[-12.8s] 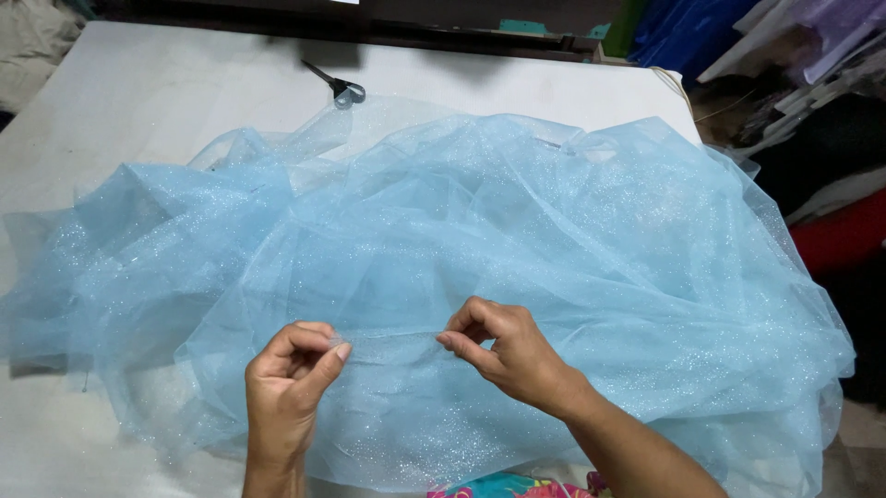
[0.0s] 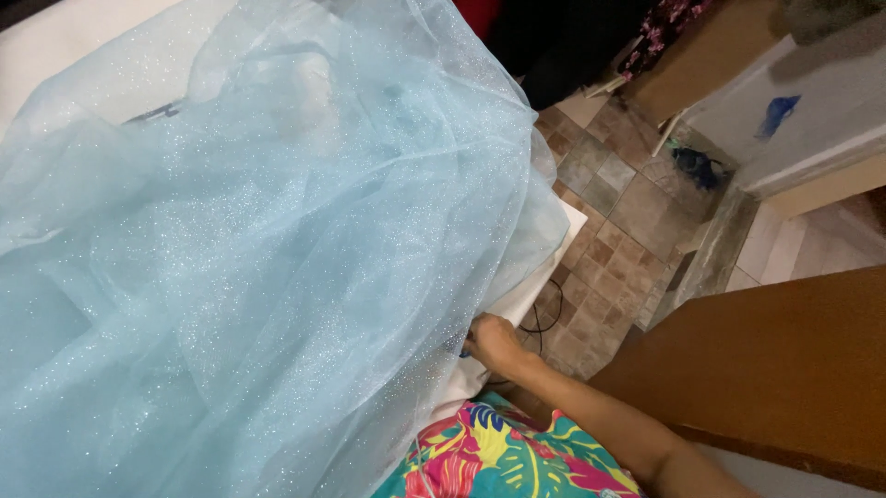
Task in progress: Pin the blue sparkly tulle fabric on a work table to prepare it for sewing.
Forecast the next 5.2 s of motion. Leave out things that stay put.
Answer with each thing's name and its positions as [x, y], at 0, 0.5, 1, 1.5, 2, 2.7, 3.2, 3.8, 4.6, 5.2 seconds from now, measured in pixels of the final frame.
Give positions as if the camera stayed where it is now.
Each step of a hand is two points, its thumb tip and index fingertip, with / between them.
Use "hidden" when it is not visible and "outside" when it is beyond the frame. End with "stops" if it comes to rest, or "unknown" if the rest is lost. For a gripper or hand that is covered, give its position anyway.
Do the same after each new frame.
blue sparkly tulle fabric: hidden hidden hidden [76, 467] outside outside outside outside outside outside
right hand: [460, 343]/[475, 342] [467, 336]/[470, 329] [454, 373]/[456, 377] [289, 442]/[257, 476] outside outside outside outside outside outside

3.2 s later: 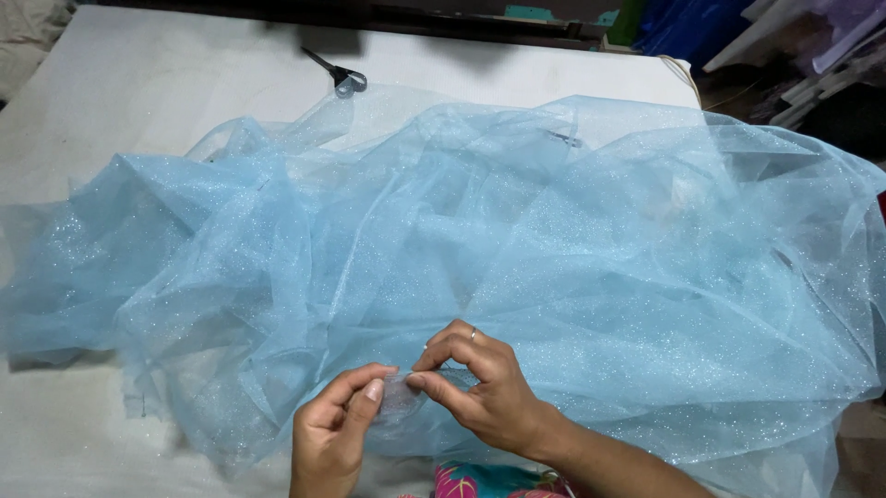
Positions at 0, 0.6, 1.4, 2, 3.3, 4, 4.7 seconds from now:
left hand: [376, 386]/[394, 374] [378, 389]/[394, 375] [387, 385]/[399, 380] [392, 388]/[398, 372] [323, 361]/[329, 364] [309, 364]/[308, 364] [295, 364]/[298, 364]
right hand: [410, 379]/[420, 371] [400, 384]/[411, 367] [395, 388]/[389, 381] [397, 377]/[402, 369] [474, 369]/[484, 361] [478, 325]/[492, 317] [479, 329]/[494, 318]

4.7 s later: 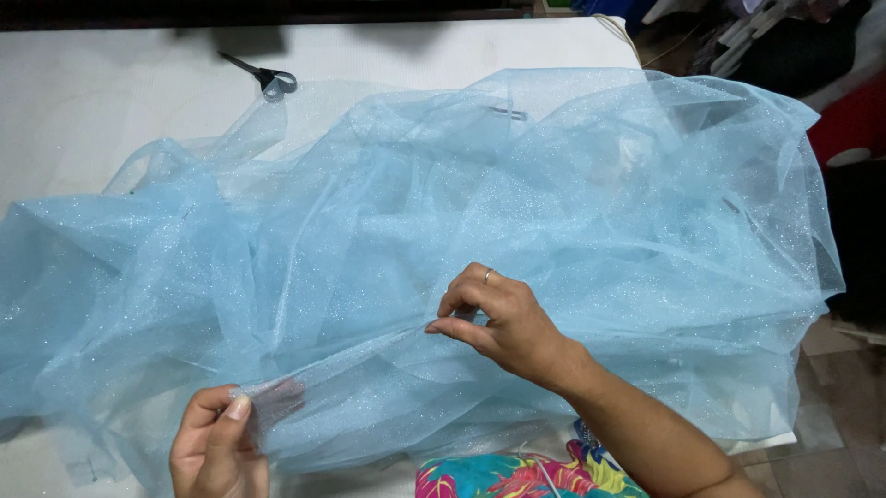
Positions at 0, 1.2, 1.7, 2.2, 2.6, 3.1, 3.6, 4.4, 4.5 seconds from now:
left hand: [241, 401]/[246, 400] [359, 379]/[357, 371] [348, 379]/[348, 373] [353, 380]/[353, 373] [355, 379]/[356, 370] [355, 379]/[360, 371] [351, 377]/[353, 370] stops
right hand: [429, 331]/[443, 318] [489, 323]/[490, 320] [425, 371]/[406, 363] [395, 379]/[390, 371] [396, 373]/[398, 368] [392, 375]/[391, 370] [392, 375]/[398, 371] [396, 378]/[402, 370] [399, 377]/[405, 375]

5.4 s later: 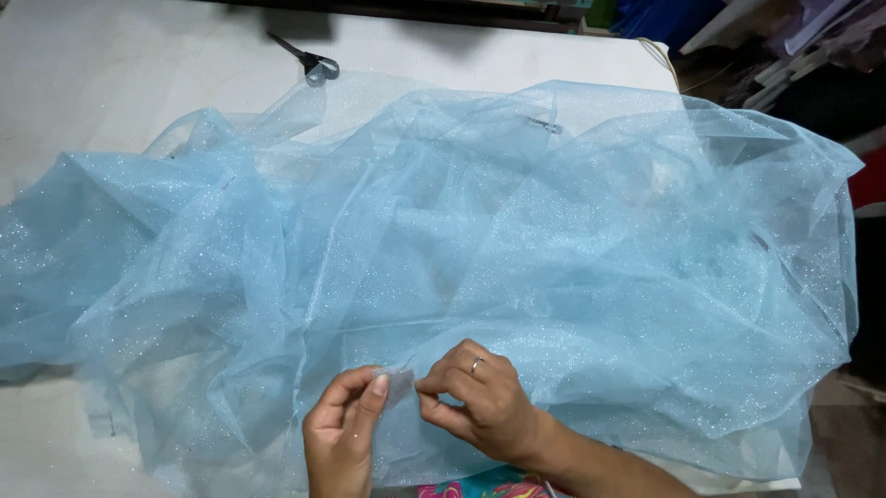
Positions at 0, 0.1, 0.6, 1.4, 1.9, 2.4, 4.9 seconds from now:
blue sparkly tulle fabric: [451, 274] [451, 274] [453, 275] [453, 275] [454, 274] [452, 274] [489, 227]
left hand: [382, 382]/[385, 374] [384, 386]/[387, 377] [374, 381]/[370, 370] [385, 382]/[391, 379] [401, 387]/[398, 382] [385, 384]/[386, 374] unknown
right hand: [414, 387]/[423, 388] [413, 386]/[420, 390] [411, 387]/[420, 384] [420, 383]/[430, 385] [409, 395]/[417, 390] [414, 390]/[425, 387] [673, 380]/[687, 376]

